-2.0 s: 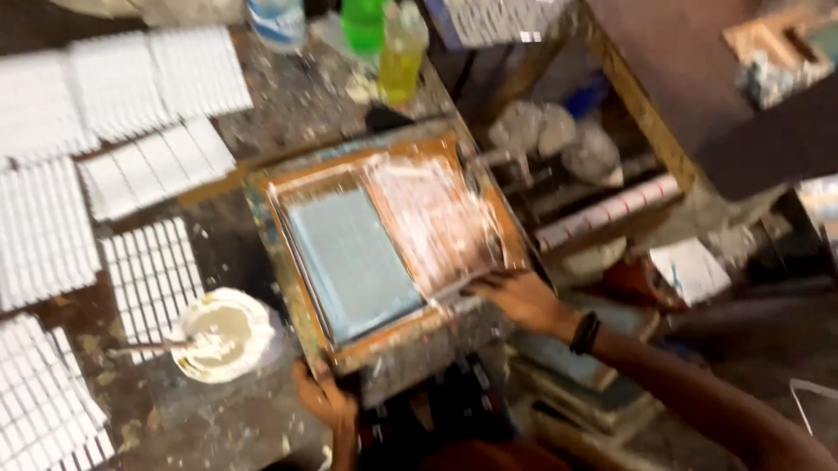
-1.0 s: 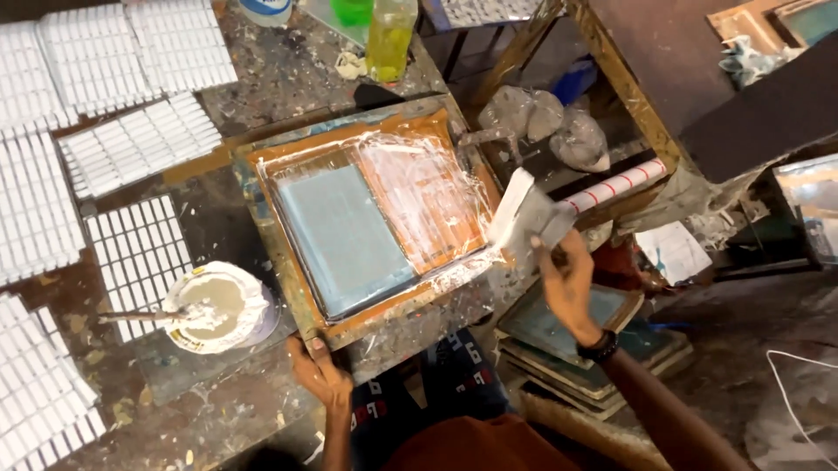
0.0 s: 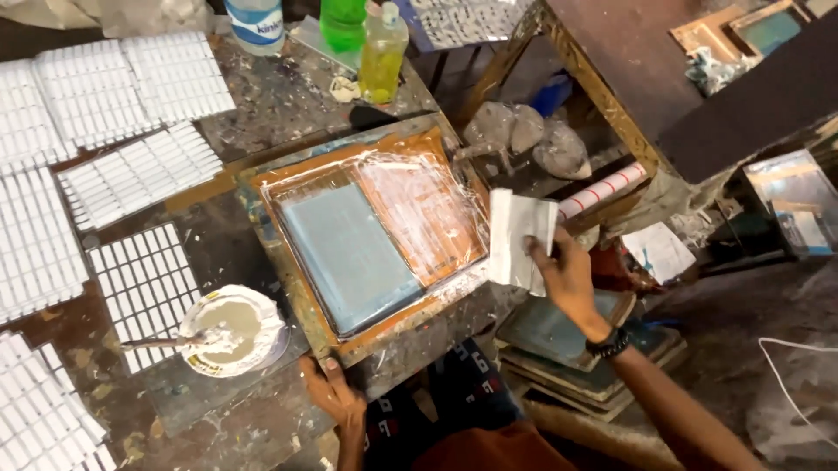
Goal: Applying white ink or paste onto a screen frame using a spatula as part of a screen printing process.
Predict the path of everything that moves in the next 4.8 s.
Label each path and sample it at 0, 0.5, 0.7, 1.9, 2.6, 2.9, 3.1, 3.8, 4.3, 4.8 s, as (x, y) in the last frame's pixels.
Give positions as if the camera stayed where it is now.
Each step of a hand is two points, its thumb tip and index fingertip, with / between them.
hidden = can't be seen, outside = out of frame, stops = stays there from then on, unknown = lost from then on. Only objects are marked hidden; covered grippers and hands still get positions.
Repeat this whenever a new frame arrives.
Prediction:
metal squeegee with white blade: (521, 241) (518, 281) (532, 277) (531, 202) (450, 229) (459, 269) (478, 281) (477, 186) (490, 197) (492, 257)
right hand: (530, 252)/(527, 243) (522, 279)/(523, 265) (541, 275)/(541, 263) (536, 216)/(541, 207) (470, 239)/(463, 232) (491, 286)/(472, 271) (509, 295)/(493, 279) (483, 202)/(471, 197) (482, 240)/(481, 230) (518, 273)/(502, 259)

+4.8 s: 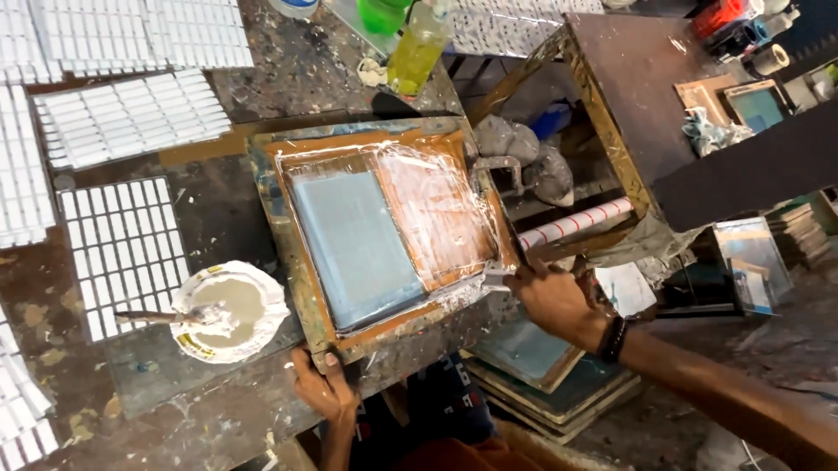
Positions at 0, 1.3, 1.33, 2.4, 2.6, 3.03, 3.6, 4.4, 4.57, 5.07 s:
metal squeegee with white blade: (504, 275) (446, 271) (442, 284) (455, 251) (483, 244) (508, 273) (509, 250) (460, 272) (458, 274) (446, 263)
tub of white ink with stick: (229, 311) (229, 311) (229, 311) (229, 311) (229, 311) (229, 311) (229, 311) (222, 324) (217, 330) (216, 341)
left hand: (330, 352)/(320, 346) (331, 350)/(323, 344) (331, 350)/(323, 344) (343, 359)/(331, 352) (345, 358)/(332, 349) (352, 355)/(333, 339) (330, 361)/(312, 365) (274, 354)/(148, 354) (269, 351)/(148, 352) (269, 371)/(144, 362)
right hand: (528, 295)/(513, 279) (464, 294)/(454, 276) (468, 305)/(454, 284) (477, 266)/(457, 271) (505, 261)/(481, 261) (530, 297)/(505, 280) (531, 269)/(524, 254) (485, 277)/(462, 262) (483, 278)/(461, 263) (439, 260)/(431, 247)

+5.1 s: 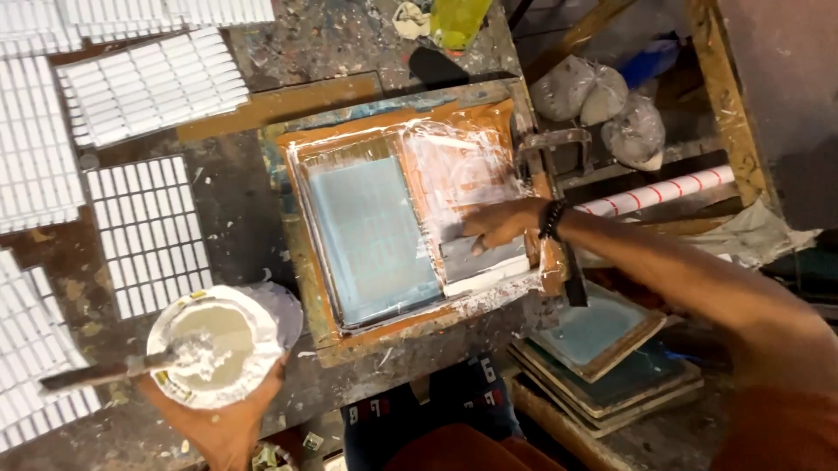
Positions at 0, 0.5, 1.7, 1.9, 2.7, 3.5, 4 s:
metal squeegee with white blade: (483, 256) (486, 257) (591, 413) (604, 415) (650, 352) (699, 363) (659, 344)
tub of white ink with stick: (219, 345) hidden (445, 469) (469, 464) outside (501, 435) (527, 445)
right hand: (475, 254)/(470, 235) (477, 249)/(485, 237) (585, 435)/(611, 411) (604, 434)/(616, 427) (637, 372)/(657, 366) (712, 398)/(714, 382) (662, 382)/(675, 368)

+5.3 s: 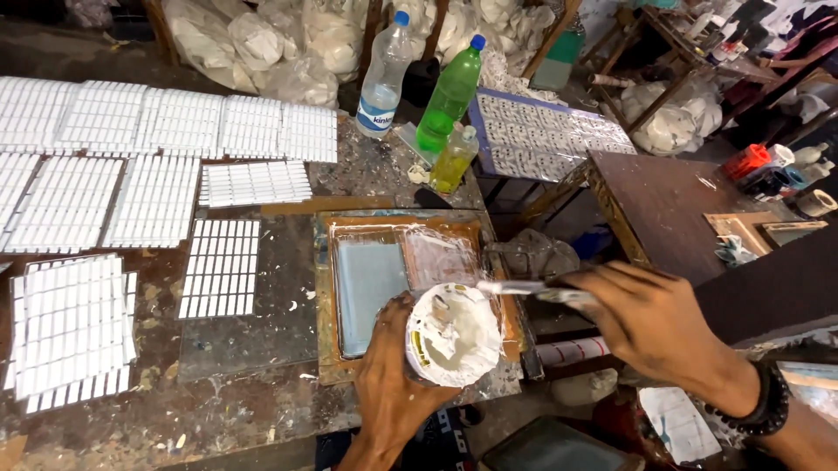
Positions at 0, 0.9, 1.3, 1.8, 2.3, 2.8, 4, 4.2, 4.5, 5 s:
metal squeegee with white blade: (537, 292) (485, 307) (468, 306) (464, 313) (461, 314) (444, 345) (531, 335) (528, 333) (541, 319) (532, 282)
tub of white ink with stick: (452, 335) (418, 318) (405, 315) (393, 311) (390, 310) (391, 304) (362, 322) (383, 339) (376, 335) (366, 246)
left hand: (466, 376)/(405, 303) (434, 358)/(369, 299) (420, 356)/(356, 299) (412, 351)/(345, 295) (419, 347)/(343, 294) (408, 338)/(346, 288) (395, 357)/(315, 316) (407, 377)/(336, 325) (407, 369)/(336, 322) (396, 276)/(338, 240)
right hand: (597, 298)/(578, 278) (523, 322)/(494, 285) (504, 324)/(475, 283) (482, 321)/(463, 285) (466, 312)/(456, 286) (482, 389)/(454, 346) (527, 394)/(509, 353) (527, 384)/(509, 348) (550, 359)/(525, 327) (544, 279)/(538, 276)

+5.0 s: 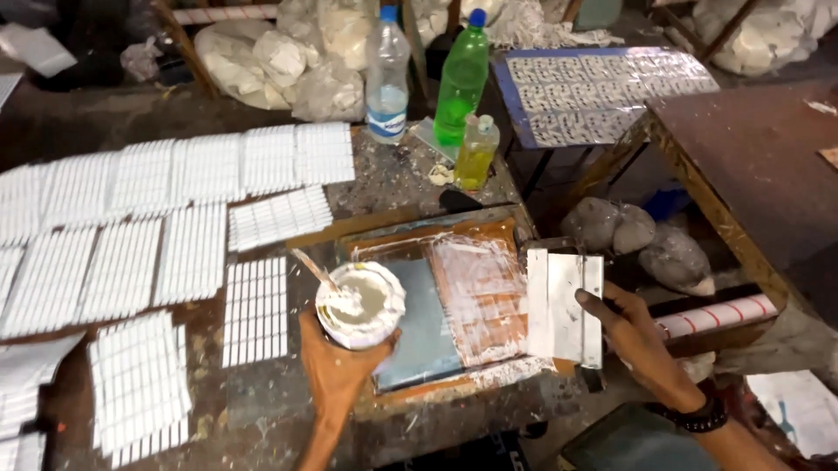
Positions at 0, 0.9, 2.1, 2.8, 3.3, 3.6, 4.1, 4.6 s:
metal squeegee with white blade: (564, 307) (539, 258) (627, 314) (617, 330) (583, 370) (570, 345) (569, 324) (559, 293)
tub of white ink with stick: (360, 305) (477, 243) (529, 356) (538, 409) (501, 413) (430, 366) (393, 171) (413, 138)
left hand: (396, 334)/(331, 303) (493, 284)/(435, 236) (534, 400)/(476, 315) (551, 443)/(478, 345) (530, 454)/(450, 350) (464, 399)/(391, 331) (416, 192)/(362, 158) (430, 155)/(390, 129)
right hand: (577, 304)/(574, 296) (557, 278)/(555, 264) (659, 315)/(656, 313) (643, 332)/(645, 334) (624, 373)/(621, 357) (592, 354)/(599, 335) (583, 323)/(577, 316) (572, 292)/(568, 289)

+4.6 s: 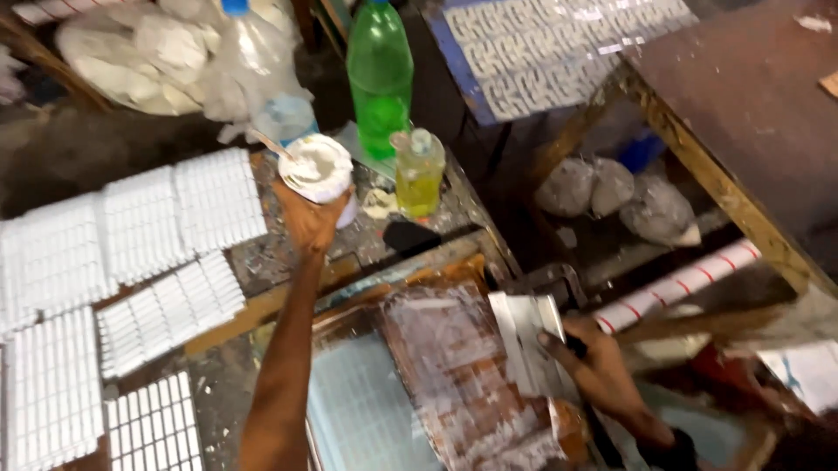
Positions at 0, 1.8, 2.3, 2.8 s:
metal squeegee with white blade: (532, 343) hidden hidden outside
tub of white ink with stick: (317, 177) (298, 202) stops
right hand: (546, 342)/(541, 333) (410, 278)/(413, 267) (383, 208)/(386, 211) (380, 219)/(385, 201)

